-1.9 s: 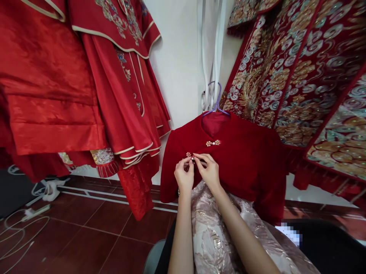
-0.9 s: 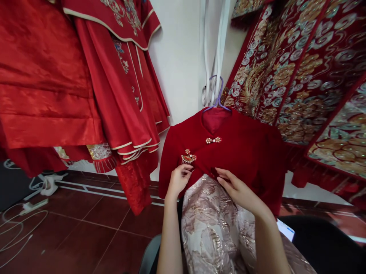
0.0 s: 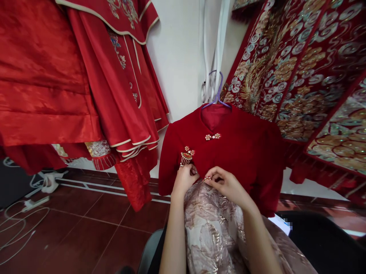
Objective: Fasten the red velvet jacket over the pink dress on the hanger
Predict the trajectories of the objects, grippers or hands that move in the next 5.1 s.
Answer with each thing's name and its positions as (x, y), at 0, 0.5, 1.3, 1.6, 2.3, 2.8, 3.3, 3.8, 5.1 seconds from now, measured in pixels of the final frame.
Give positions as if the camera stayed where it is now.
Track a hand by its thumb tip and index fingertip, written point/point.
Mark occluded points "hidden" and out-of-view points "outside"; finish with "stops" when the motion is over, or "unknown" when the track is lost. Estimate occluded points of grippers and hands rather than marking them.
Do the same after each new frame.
right hand: (207, 180)/(207, 178) (201, 173)/(200, 163) (201, 172)/(199, 168) stops

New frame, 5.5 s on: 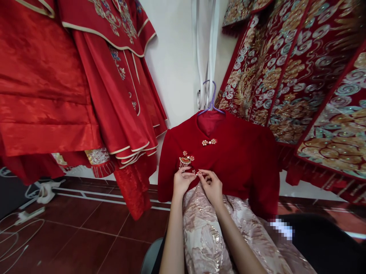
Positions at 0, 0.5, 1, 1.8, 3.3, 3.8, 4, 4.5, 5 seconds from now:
left hand: (196, 176)/(191, 169) (198, 177)/(195, 175) (197, 178)/(196, 176) (184, 170)/(186, 169) (198, 178)/(195, 177) (189, 164)/(189, 158) (184, 164)/(187, 157) (187, 162)/(188, 155) (191, 165)/(191, 150)
right hand: (201, 174)/(200, 171) (201, 175)/(200, 172) (201, 175)/(200, 171) (208, 176)/(205, 174) (203, 178)/(200, 173) (203, 180)/(201, 180) stops

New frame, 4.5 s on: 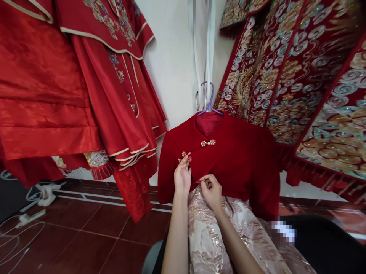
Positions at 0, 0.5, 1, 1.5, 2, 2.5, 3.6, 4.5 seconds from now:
left hand: (186, 163)/(187, 156) (190, 167)/(190, 152) (185, 161)/(187, 157) (189, 157)/(191, 156) (190, 158)/(192, 158) (190, 160)/(189, 158) (205, 151)/(206, 148) (212, 140)/(210, 141)
right hand: (204, 182)/(201, 182) (204, 181)/(201, 182) (204, 181)/(202, 183) (204, 181)/(202, 182) (204, 181)/(202, 183) (204, 181)/(202, 183) (204, 180)/(203, 183) (215, 176)/(211, 176)

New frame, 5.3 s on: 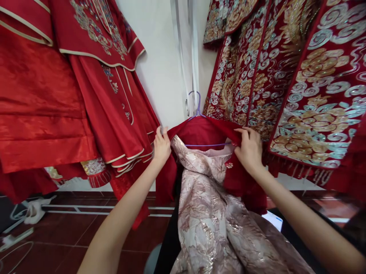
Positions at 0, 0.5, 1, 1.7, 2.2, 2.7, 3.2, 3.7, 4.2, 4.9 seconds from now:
red velvet jacket: (212, 135) (205, 133) (203, 138) (177, 153) (180, 166) stops
pink brocade dress: (212, 212) (212, 212) (212, 212) (213, 197) (215, 199) (213, 204) (216, 203) (214, 209) (213, 207) (212, 205)
left hand: (165, 142)/(167, 127) (150, 131)/(156, 126) (154, 139)/(154, 135) (167, 138)/(168, 141) (171, 135)/(174, 133) (170, 136)/(169, 138) (161, 141)/(161, 144) (178, 162)/(178, 162) (184, 157)/(185, 157) (188, 160)/(189, 161)
right hand: (239, 145)/(236, 130) (251, 118)/(248, 114) (252, 132)/(252, 126) (228, 131)/(232, 130) (237, 127)/(237, 125) unknown

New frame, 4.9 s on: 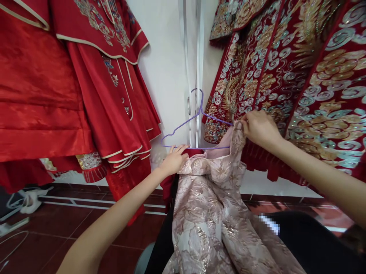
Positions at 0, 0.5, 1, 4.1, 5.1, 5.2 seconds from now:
red velvet jacket: (169, 181) (169, 181) (169, 181) (192, 151) (206, 131) (206, 134)
pink brocade dress: (209, 210) (207, 209) (208, 209) (207, 217) stops
left hand: (187, 160)/(187, 161) (161, 143)/(162, 143) (156, 144)/(159, 144) (174, 154)/(170, 158) (156, 127)/(156, 123) (160, 131)/(159, 130)
right hand: (242, 122)/(243, 124) (228, 125)/(226, 125) (229, 124)/(227, 123) (232, 131)/(232, 130) (276, 107)/(272, 101) (269, 120)/(270, 115)

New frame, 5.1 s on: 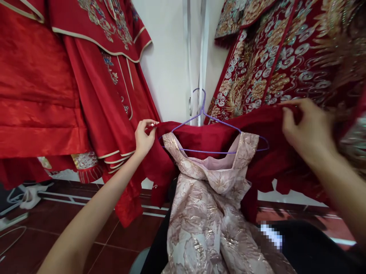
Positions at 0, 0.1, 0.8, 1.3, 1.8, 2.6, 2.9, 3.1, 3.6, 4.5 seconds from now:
red velvet jacket: (206, 139) (206, 139) (210, 153) (209, 156) (209, 163) stops
left hand: (155, 127)/(155, 123) (159, 132)/(158, 131) (194, 149)/(194, 150) (196, 150)/(193, 148) (194, 150)/(193, 147) (199, 150)/(198, 148) (200, 149)/(199, 148) (201, 148)/(200, 148) (201, 149)/(203, 148) (198, 162)/(206, 161)
right hand: (286, 111)/(281, 104) (277, 125)/(278, 120) (197, 153)/(199, 158) (208, 156)/(207, 148) (203, 150)/(202, 147) (203, 148)/(203, 144) (203, 148)/(204, 141) (204, 149)/(204, 135) (203, 148)/(202, 137) (216, 177)/(213, 170)

